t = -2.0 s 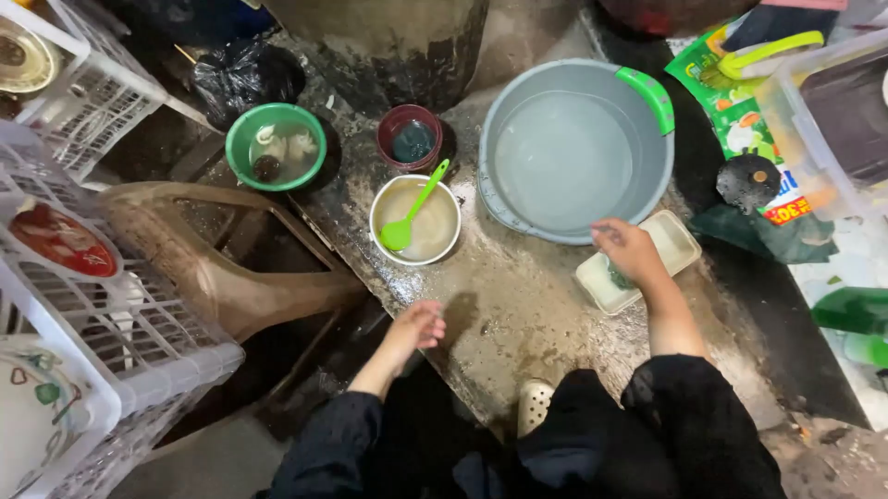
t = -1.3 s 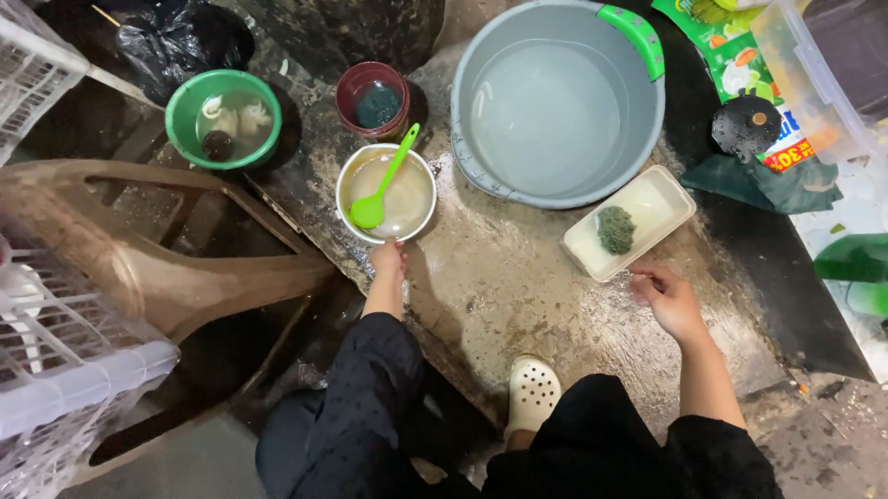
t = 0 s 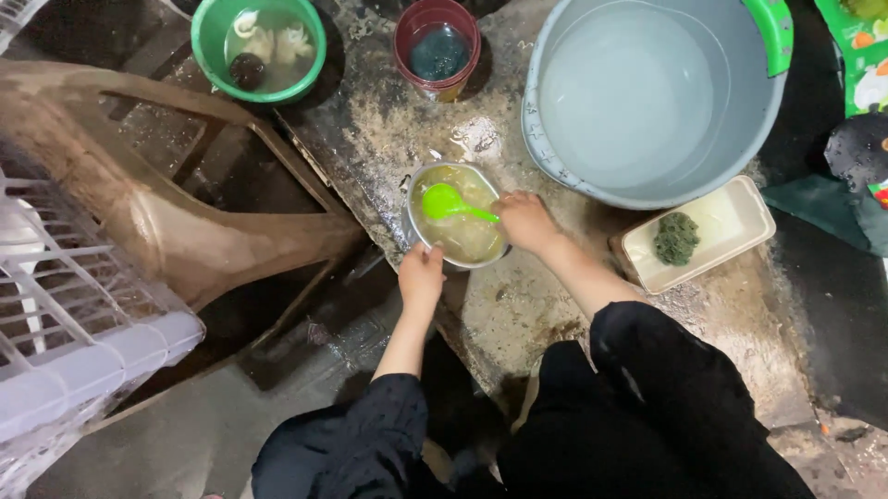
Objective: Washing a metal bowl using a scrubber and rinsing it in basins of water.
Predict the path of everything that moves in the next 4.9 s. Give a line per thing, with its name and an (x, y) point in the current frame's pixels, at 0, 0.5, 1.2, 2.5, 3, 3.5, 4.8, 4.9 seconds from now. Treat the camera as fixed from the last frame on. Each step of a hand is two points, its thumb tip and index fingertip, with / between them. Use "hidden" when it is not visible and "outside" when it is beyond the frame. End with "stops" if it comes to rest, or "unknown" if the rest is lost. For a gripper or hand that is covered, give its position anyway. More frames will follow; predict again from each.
metal bowl: (458, 215) (463, 199) (476, 198) (470, 204) (475, 206) (472, 219) (476, 200) (479, 197)
green plastic ladle: (459, 207) (500, 214) (505, 198) (482, 178) (495, 238) (480, 231) (502, 216) (498, 210)
left hand: (439, 248)/(439, 261) (458, 213)/(465, 230) (481, 211)/(479, 224) (453, 225)/(454, 233) (464, 229)/(463, 238) (443, 252)/(439, 246) (458, 214)/(454, 205) (460, 206)/(460, 198)
right hand: (497, 227)/(493, 213) (540, 238)/(528, 230) (531, 223)/(522, 206) (513, 211)/(495, 186) (523, 280)/(513, 264) (505, 273)/(499, 243) (533, 243)/(516, 226) (523, 238)/(507, 218)

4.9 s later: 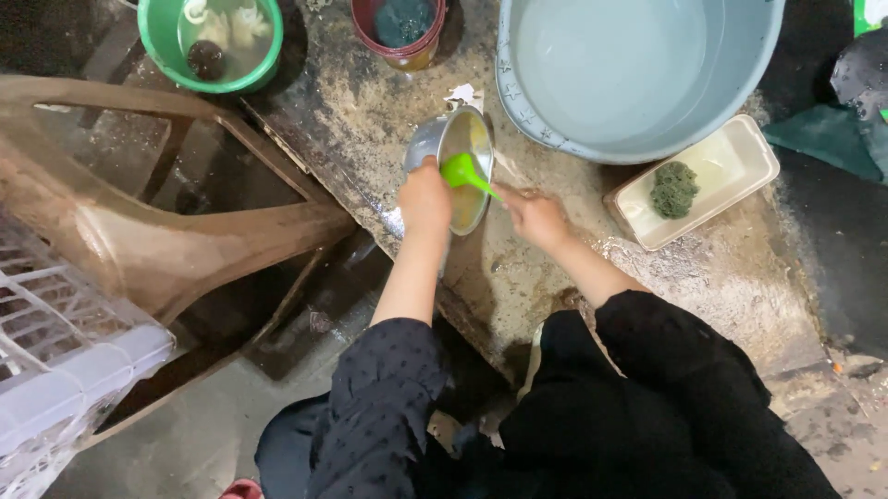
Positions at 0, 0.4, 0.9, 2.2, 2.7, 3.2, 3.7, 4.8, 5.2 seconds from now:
metal bowl: (452, 169) (449, 165) (449, 164) (448, 166) (451, 165) (448, 166) (451, 165) (447, 175) (428, 206)
green plastic ladle: (477, 180) (483, 184) (489, 175) (486, 180) (480, 179) (470, 179) (481, 179) (475, 222) (442, 238)
left hand: (437, 181)/(436, 171) (426, 176)/(424, 167) (426, 172)/(425, 163) (429, 175)/(422, 166) (432, 175)/(428, 165) (430, 178)/(424, 169) (437, 181)/(431, 168) (424, 198)/(420, 186) (398, 239)/(391, 250)
right hand: (507, 206)/(488, 187) (518, 208)/(499, 195) (530, 205)/(506, 183) (532, 211)/(506, 184) (510, 215)/(489, 183) (505, 210)/(485, 188) (512, 219)/(493, 190) (504, 254)/(484, 238) (482, 260)/(459, 240)

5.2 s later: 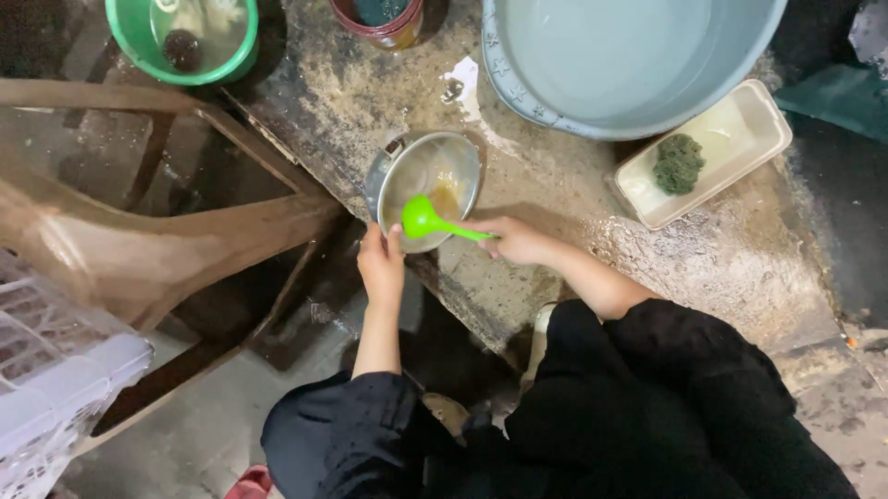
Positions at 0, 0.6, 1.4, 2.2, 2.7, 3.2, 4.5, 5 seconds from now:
metal bowl: (425, 191) (420, 190) (430, 187) (438, 207) (419, 199) (417, 200) (461, 203) (460, 206)
green plastic ladle: (438, 225) (411, 201) (453, 206) (437, 242) (435, 225) (433, 229) (481, 237) (461, 240)
left hand: (396, 226)/(389, 239) (393, 239)/(389, 237) (414, 242)/(409, 242) (433, 267)/(409, 251) (416, 257)/(398, 244) (415, 256)/(399, 248) (444, 254)/(436, 247) (440, 253)/(433, 248)
right hand: (481, 246)/(457, 225) (439, 227)/(419, 206) (468, 232)/(467, 224) (465, 281)/(460, 256) (475, 261)/(456, 238) (468, 262)/(453, 241) (504, 243)/(506, 244) (491, 261)/(493, 262)

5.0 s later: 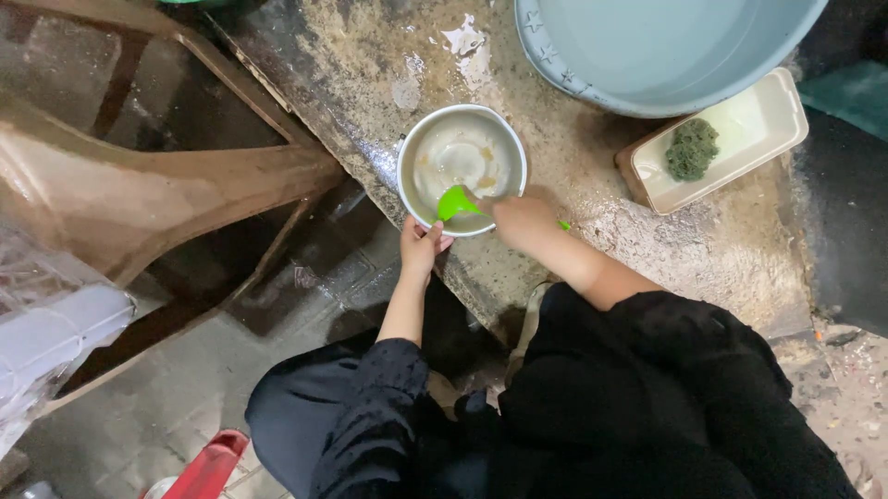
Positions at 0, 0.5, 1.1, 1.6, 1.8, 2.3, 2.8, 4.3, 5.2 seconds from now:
metal bowl: (462, 171) (469, 170) (470, 175) (472, 175) (473, 175) (476, 174) (479, 174) (505, 198) (504, 198)
green plastic ladle: (468, 205) (456, 192) (490, 184) (495, 187) (470, 199) (462, 195) (516, 206) (498, 222) (496, 221)
left hand: (438, 219)/(429, 214) (440, 216)/(432, 213) (433, 215)/(427, 211) (433, 215)/(427, 213) (434, 214)/(429, 213) (437, 215)/(430, 211) (432, 211)/(426, 213) (485, 262)/(482, 254) (478, 258)/(474, 248)
right hand: (499, 229)/(499, 231) (493, 211)/(494, 220) (531, 187)/(517, 195) (515, 204)/(501, 211) (512, 207)/(509, 218) (500, 208)/(465, 195) (543, 218)/(543, 225) (512, 238)/(512, 237) (510, 232)/(511, 234)

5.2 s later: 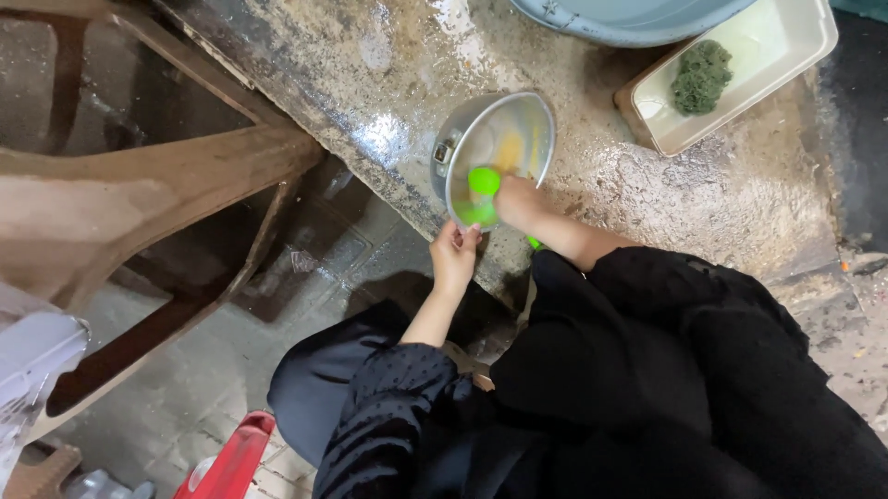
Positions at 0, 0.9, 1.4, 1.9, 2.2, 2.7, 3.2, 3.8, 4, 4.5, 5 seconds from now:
metal bowl: (495, 159) (485, 158) (485, 159) (493, 164) (497, 170) (482, 165) (487, 153) (482, 149) (485, 151) (504, 152) (478, 152)
green plastic ladle: (490, 186) (483, 183) (471, 191) (488, 185) (481, 197) (466, 199) (462, 178) (460, 184) (462, 184) (495, 174) (500, 133)
left hand: (474, 227)/(469, 216) (467, 225)/(462, 219) (462, 224)/(455, 213) (472, 229)/(467, 223) (477, 232)/(473, 228) (458, 227)/(450, 216) (454, 211)/(445, 195) (450, 206)/(441, 190) (449, 206)/(440, 190) (456, 200)/(454, 203) (484, 220)/(485, 221)
right hand: (505, 196)/(506, 197) (503, 198)/(501, 192) (490, 192)/(485, 181) (505, 200)/(502, 200) (480, 206)/(486, 210) (466, 199)/(473, 193) (486, 177)/(475, 156) (486, 187)/(477, 169) (485, 182)/(478, 171) (515, 165)/(512, 165) (526, 143)/(520, 127)

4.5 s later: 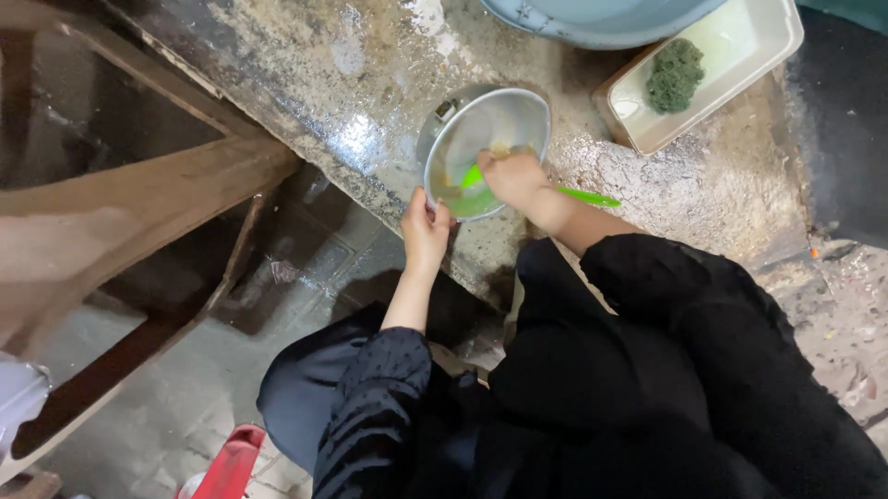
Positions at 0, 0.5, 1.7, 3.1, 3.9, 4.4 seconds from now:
metal bowl: (484, 152) (458, 153) (450, 110) (471, 92) (459, 96) (451, 98)
green plastic ladle: (476, 175) (479, 134) (493, 89) hidden (449, 132) (525, 126)
left hand: (438, 202)/(435, 206) (467, 221)/(468, 223) (416, 144)/(414, 123) (444, 122)/(471, 69) (427, 116)/(444, 60) (404, 112)/(424, 58)
right hand: (495, 165)/(492, 166) (506, 143)/(499, 127) (502, 105)/(510, 96) (466, 128)/(468, 122) (478, 139)/(465, 120) (518, 132)/(531, 116)

